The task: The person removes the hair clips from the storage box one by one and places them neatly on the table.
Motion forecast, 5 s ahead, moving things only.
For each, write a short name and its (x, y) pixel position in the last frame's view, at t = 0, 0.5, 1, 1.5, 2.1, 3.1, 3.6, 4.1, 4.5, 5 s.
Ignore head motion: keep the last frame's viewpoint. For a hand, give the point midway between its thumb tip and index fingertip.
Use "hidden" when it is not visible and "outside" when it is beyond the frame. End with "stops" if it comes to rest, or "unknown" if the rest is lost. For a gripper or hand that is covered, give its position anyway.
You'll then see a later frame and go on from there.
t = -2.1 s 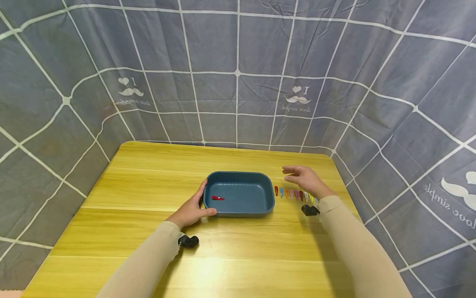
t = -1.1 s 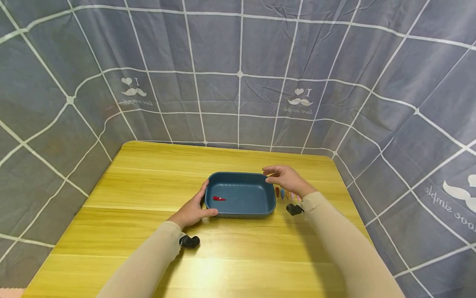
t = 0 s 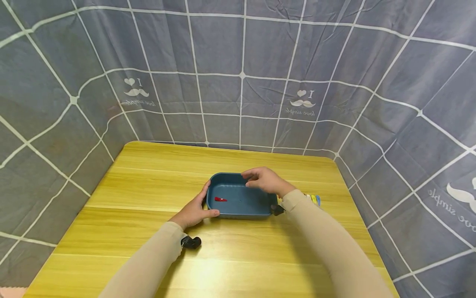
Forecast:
red hair clip: (221, 199) (221, 199) (221, 199) (221, 199) (219, 199) (218, 201) (218, 201) (221, 195) (223, 191) (227, 189)
right hand: (241, 180) (230, 183) (223, 188) (219, 195) (216, 202) (215, 204) (216, 203) (219, 197) (220, 192) (224, 190)

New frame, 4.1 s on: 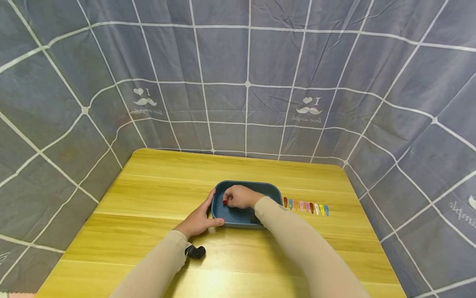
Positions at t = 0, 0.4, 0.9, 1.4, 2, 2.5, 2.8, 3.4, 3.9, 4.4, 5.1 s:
red hair clip: (225, 203) (228, 199) (231, 196) (236, 194) (240, 190) (248, 185) (256, 183) (279, 180) (304, 181) (327, 189) (334, 202)
right hand: (224, 205) (225, 200) (229, 198) (234, 193) (238, 191) (244, 186) (252, 183) (275, 179) (299, 182) (323, 189) (332, 203)

